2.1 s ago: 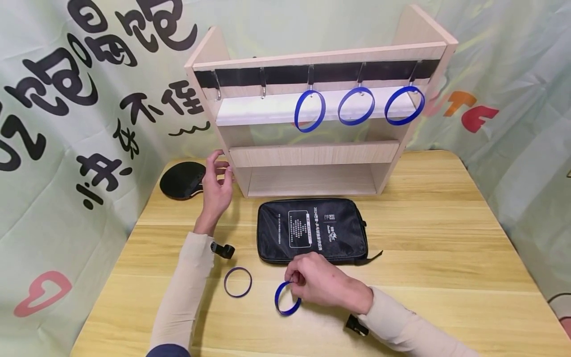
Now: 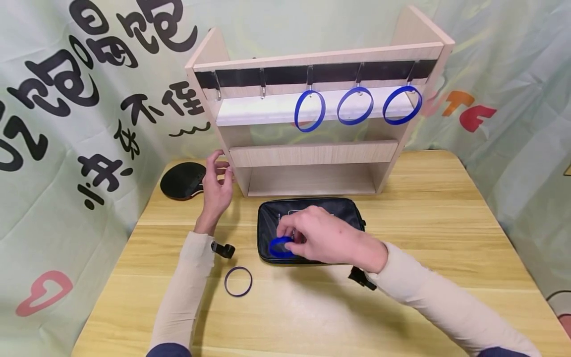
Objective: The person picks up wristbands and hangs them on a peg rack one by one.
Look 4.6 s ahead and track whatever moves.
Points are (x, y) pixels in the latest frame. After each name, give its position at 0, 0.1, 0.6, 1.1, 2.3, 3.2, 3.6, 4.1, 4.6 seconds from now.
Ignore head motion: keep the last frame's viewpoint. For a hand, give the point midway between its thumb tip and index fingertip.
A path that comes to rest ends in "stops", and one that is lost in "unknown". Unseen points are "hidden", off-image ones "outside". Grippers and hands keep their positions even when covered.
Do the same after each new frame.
blue silicone wristband: (283, 248) (283, 238) (274, 205) (264, 155) (263, 112) stops
right hand: (287, 244) (286, 237) (273, 201) (263, 148) (269, 86) (275, 119) (277, 147) (272, 201) (263, 229)

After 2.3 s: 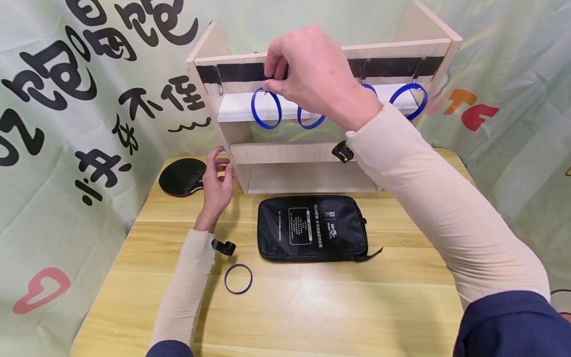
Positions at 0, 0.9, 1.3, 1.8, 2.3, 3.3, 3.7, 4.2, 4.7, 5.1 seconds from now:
blue silicone wristband: (238, 279) (238, 279) (238, 279) (238, 279) (238, 279) (238, 279) (238, 279) (239, 283) (256, 289) (260, 281)
right hand: (272, 82) (278, 116) (280, 144) (274, 199) (264, 227) (244, 263) (249, 271) (252, 271) (255, 280) (256, 273)

